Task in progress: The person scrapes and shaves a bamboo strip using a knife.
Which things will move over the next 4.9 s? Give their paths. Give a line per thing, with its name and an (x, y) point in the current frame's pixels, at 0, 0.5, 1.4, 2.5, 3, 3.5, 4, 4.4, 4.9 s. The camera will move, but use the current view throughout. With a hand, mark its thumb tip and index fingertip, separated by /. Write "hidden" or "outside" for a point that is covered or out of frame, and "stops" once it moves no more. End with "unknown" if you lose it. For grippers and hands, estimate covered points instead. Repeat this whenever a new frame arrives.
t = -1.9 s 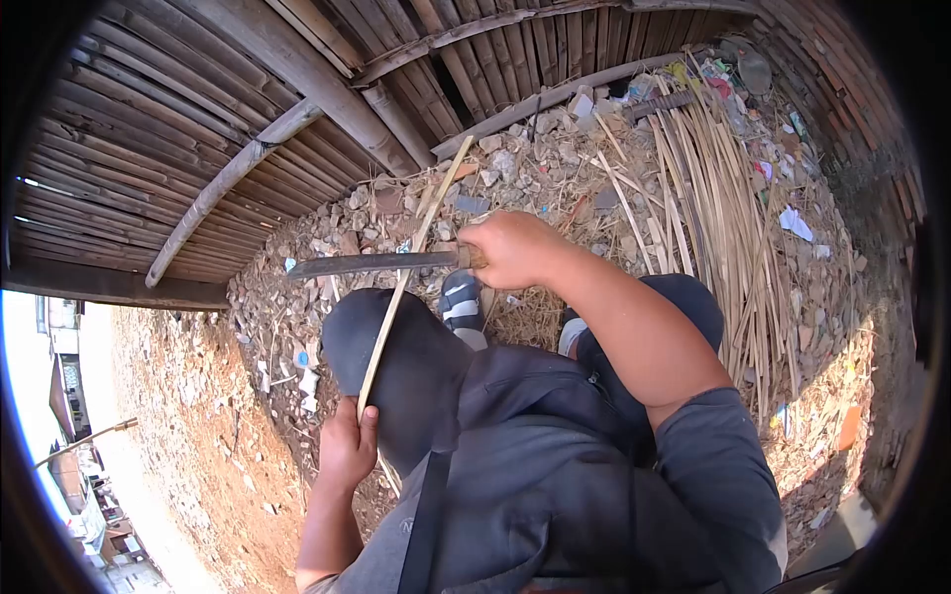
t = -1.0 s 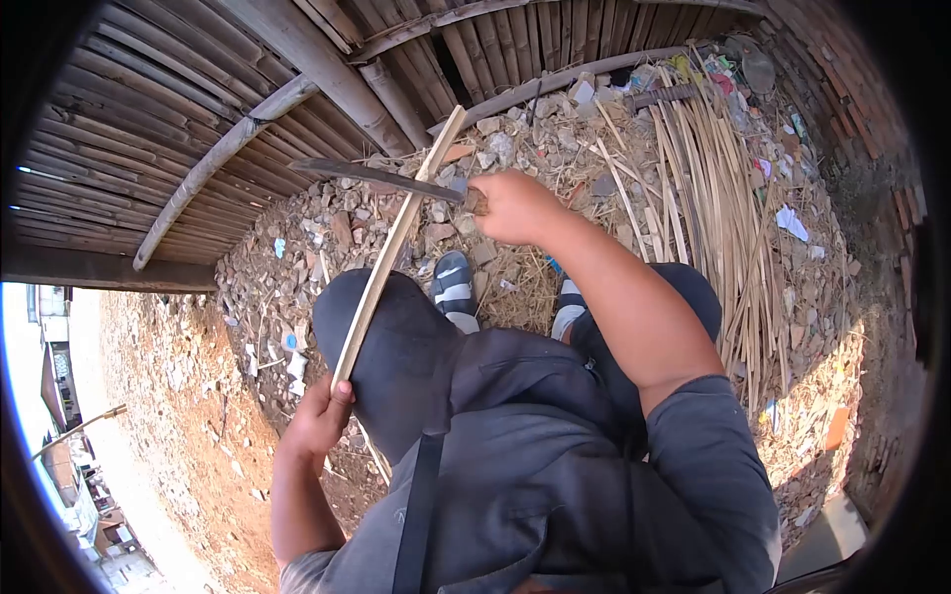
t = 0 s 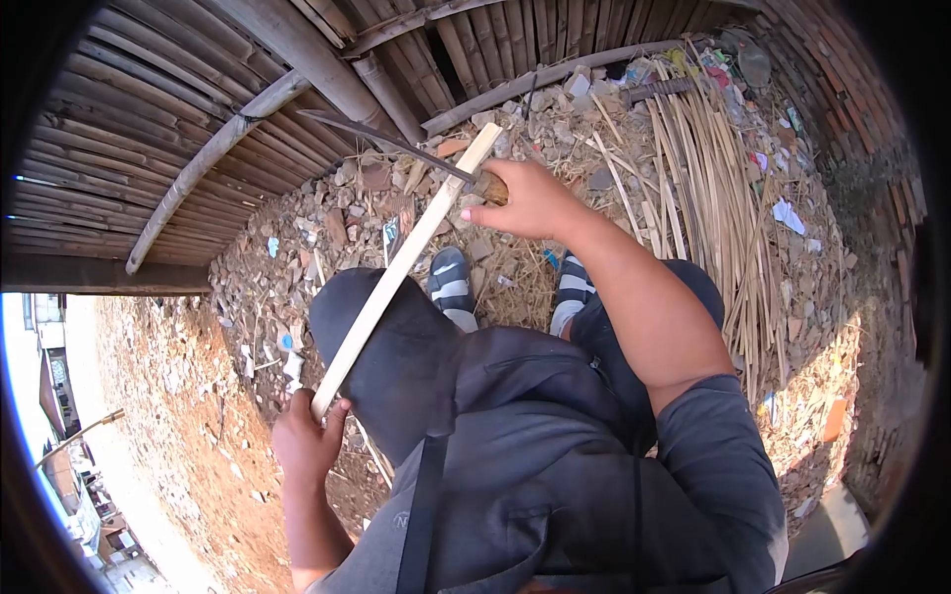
pale bamboo strip: (401, 264) (393, 248) (412, 248) (410, 246) (416, 242) (415, 228) (395, 220) (398, 232) (403, 218)
long knife with wooden handle: (409, 150) (421, 142) (409, 175) (440, 141) (445, 128) (448, 99) (443, 94) (365, 251) (352, 242)
left hand: (341, 399)/(317, 412) (349, 392)/(335, 413) (352, 382)/(330, 399) (348, 377)/(326, 392) (352, 377)/(329, 390) (349, 372)/(330, 387) (341, 369)/(332, 390) (347, 362)/(336, 386) (352, 360)/(339, 380)
right hand: (473, 214)/(479, 177) (498, 206)/(492, 182) (501, 214)/(488, 188) (516, 189)/(511, 173) (520, 186)/(513, 160) (512, 177)/(515, 152) (512, 175)/(515, 142) (465, 265)/(458, 256) (455, 250)/(447, 233)

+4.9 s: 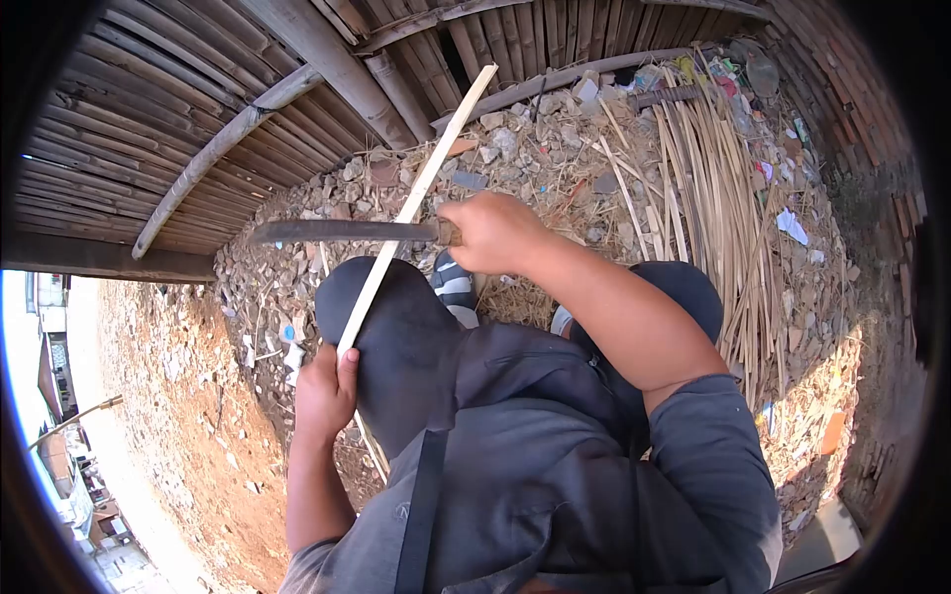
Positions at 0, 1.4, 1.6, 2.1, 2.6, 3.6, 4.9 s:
pale bamboo strip: (409, 211) (414, 229) (420, 221) (401, 227) (394, 225) (407, 231) (401, 230)
long knife with wooden handle: (358, 232) (491, 87) (504, 72) (378, 219) (400, 167) (434, 124) (381, 206)
left hand: (353, 348)/(338, 367) (347, 351)/(328, 372) (350, 358)/(330, 371) (337, 374)/(331, 378) (340, 371)/(332, 388) (342, 364)/(334, 373) (336, 372)/(338, 396)
right hand: (458, 243)/(451, 227) (532, 160)/(538, 148) (524, 151)/(532, 130) (483, 233)/(478, 213) (478, 221)/(467, 196) (497, 192)/(495, 174) (476, 218)/(469, 196)

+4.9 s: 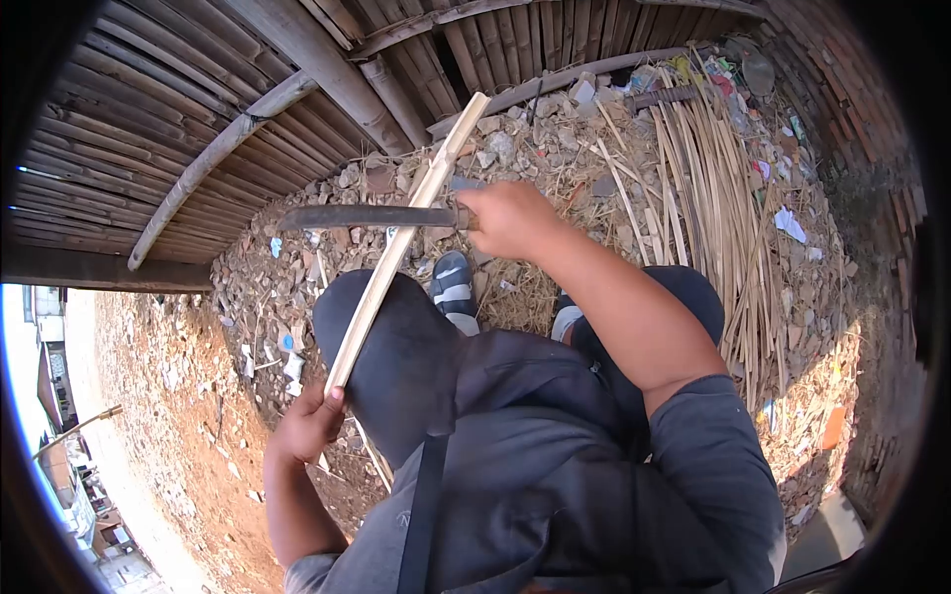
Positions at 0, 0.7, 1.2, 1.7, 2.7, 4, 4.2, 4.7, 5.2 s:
pale bamboo strip: (401, 241) (401, 239) (405, 254) (400, 240) (411, 233) (418, 205) (407, 217) (413, 219) (421, 221)
long knife with wooden handle: (380, 217) (391, 169) (497, 80) (452, 84) (381, 226) (376, 220) (424, 144) (412, 146) (380, 230)
left hand: (340, 387)/(342, 410) (343, 395)/(343, 415) (343, 413)/(345, 434) (345, 396)/(349, 415) (359, 376)/(343, 395) (354, 374)/(345, 391) (349, 371)/(343, 390) (364, 378)/(347, 383) (362, 378)/(350, 377)
right hand: (478, 228)/(470, 205) (484, 216)/(484, 197) (531, 159)/(541, 140) (503, 174)/(511, 148) (471, 252)/(462, 231) (482, 233)/(480, 217) (498, 204)/(495, 186) (493, 209)/(491, 187) (494, 231)/(488, 212)

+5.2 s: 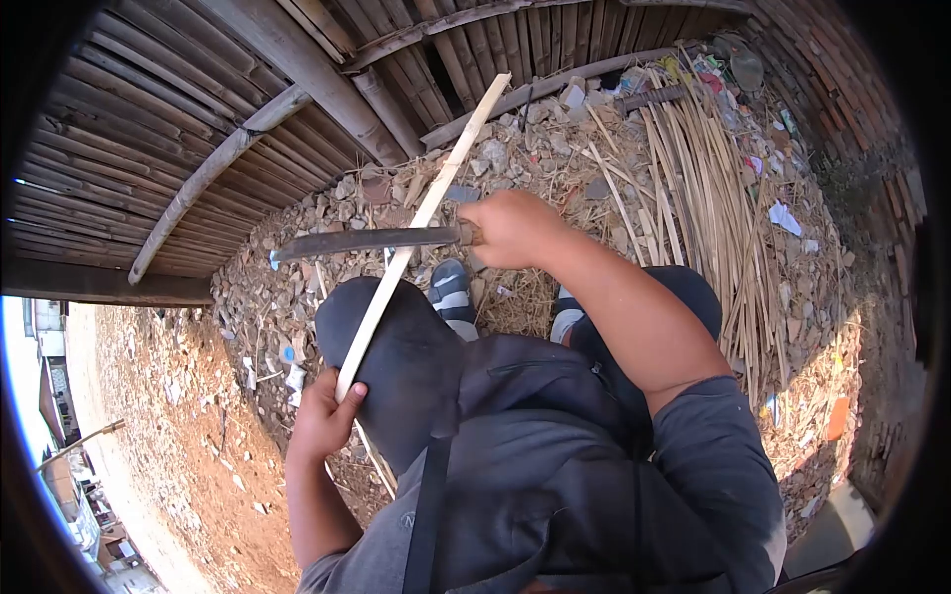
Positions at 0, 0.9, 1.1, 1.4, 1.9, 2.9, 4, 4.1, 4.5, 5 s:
long knife with wooden handle: (376, 239) (414, 169) (407, 174) (439, 150) (399, 193) (448, 142) (381, 215) (385, 234) (374, 247) (393, 230)
right hand: (487, 237)/(480, 218) (494, 216)/(489, 196) (493, 216)/(485, 191) (499, 201)/(494, 183) (493, 225)/(487, 207) (504, 204)/(501, 185) (482, 235)/(477, 216) (486, 241)/(480, 219) (479, 256)/(468, 230) (496, 245)/(480, 220)

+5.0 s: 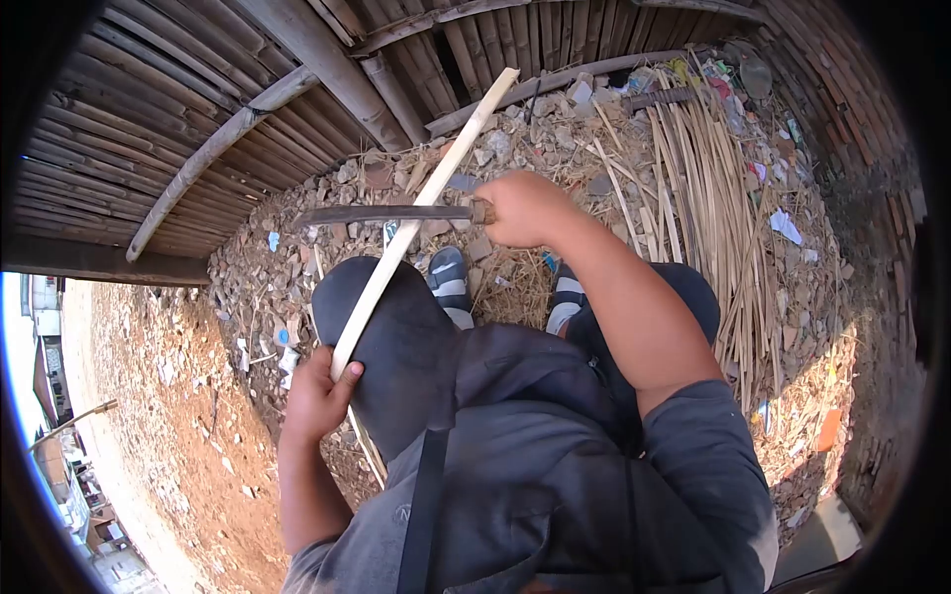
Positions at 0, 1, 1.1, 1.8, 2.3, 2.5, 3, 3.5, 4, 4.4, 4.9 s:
pale bamboo strip: (415, 220) (406, 222) (403, 215) (395, 212) (401, 217) (411, 208) (417, 211) (418, 210) (418, 221) stops
long knife with wooden handle: (394, 212) (395, 198) (381, 199) (404, 162) (421, 141) (371, 231) (385, 250) (383, 242) (382, 231) (376, 243) (372, 233)
right hand: (497, 232)/(481, 207) (483, 226)/(475, 209) (474, 232)/(468, 216) (483, 201)/(480, 180) (488, 197)/(485, 178) (473, 231)/(466, 212) (487, 228)/(477, 204) (489, 230)/(479, 209) (482, 237)/(471, 215) (481, 247)/(467, 221) (465, 248)/(457, 233)

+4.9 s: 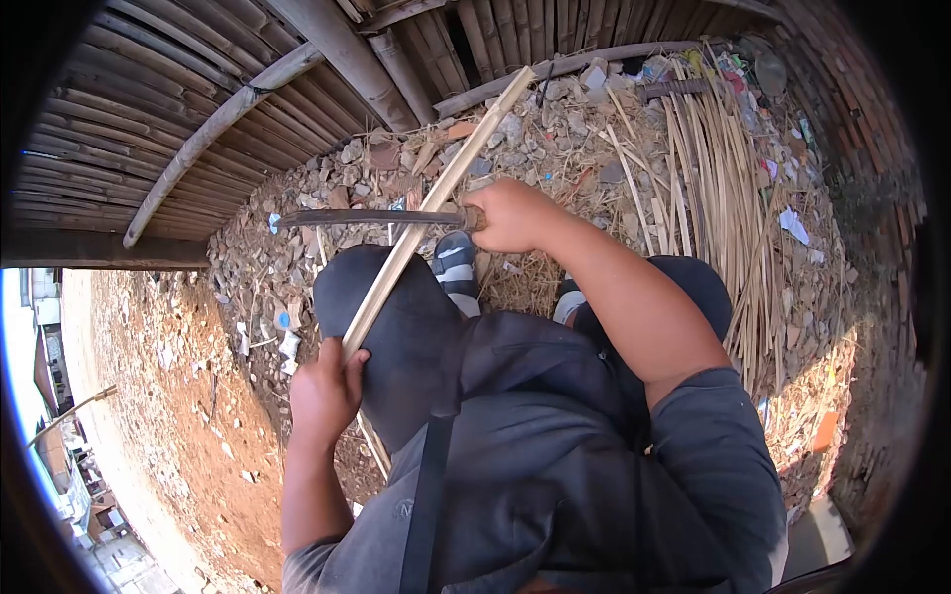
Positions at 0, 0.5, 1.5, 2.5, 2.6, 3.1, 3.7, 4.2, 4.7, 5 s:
pale bamboo strip: (428, 209) (424, 215) (423, 198) (406, 227) (411, 220) (414, 210) (413, 201) (402, 197) (398, 210) (390, 213)
long knife with wooden handle: (380, 217) (389, 209) (382, 204) (434, 134) (399, 170) (407, 161) (409, 165) (410, 148) (400, 187) (493, 72)
left hand: (362, 357)/(338, 361) (357, 353)/(336, 357) (361, 352)/(339, 357) (336, 383)/(316, 395) (335, 382)/(315, 393) (343, 380)/(324, 391) (345, 369)/(325, 382) (342, 359)/(320, 376) (331, 365)/(312, 381) (325, 368)/(309, 385)
right hand: (479, 235)/(470, 219) (487, 234)/(477, 217) (490, 231)/(479, 208) (511, 190)/(508, 170) (501, 207)/(494, 180) (514, 199)/(508, 173) (519, 196)/(509, 163) (511, 192)/(509, 170) (513, 206)/(505, 181) (546, 155)/(548, 131)

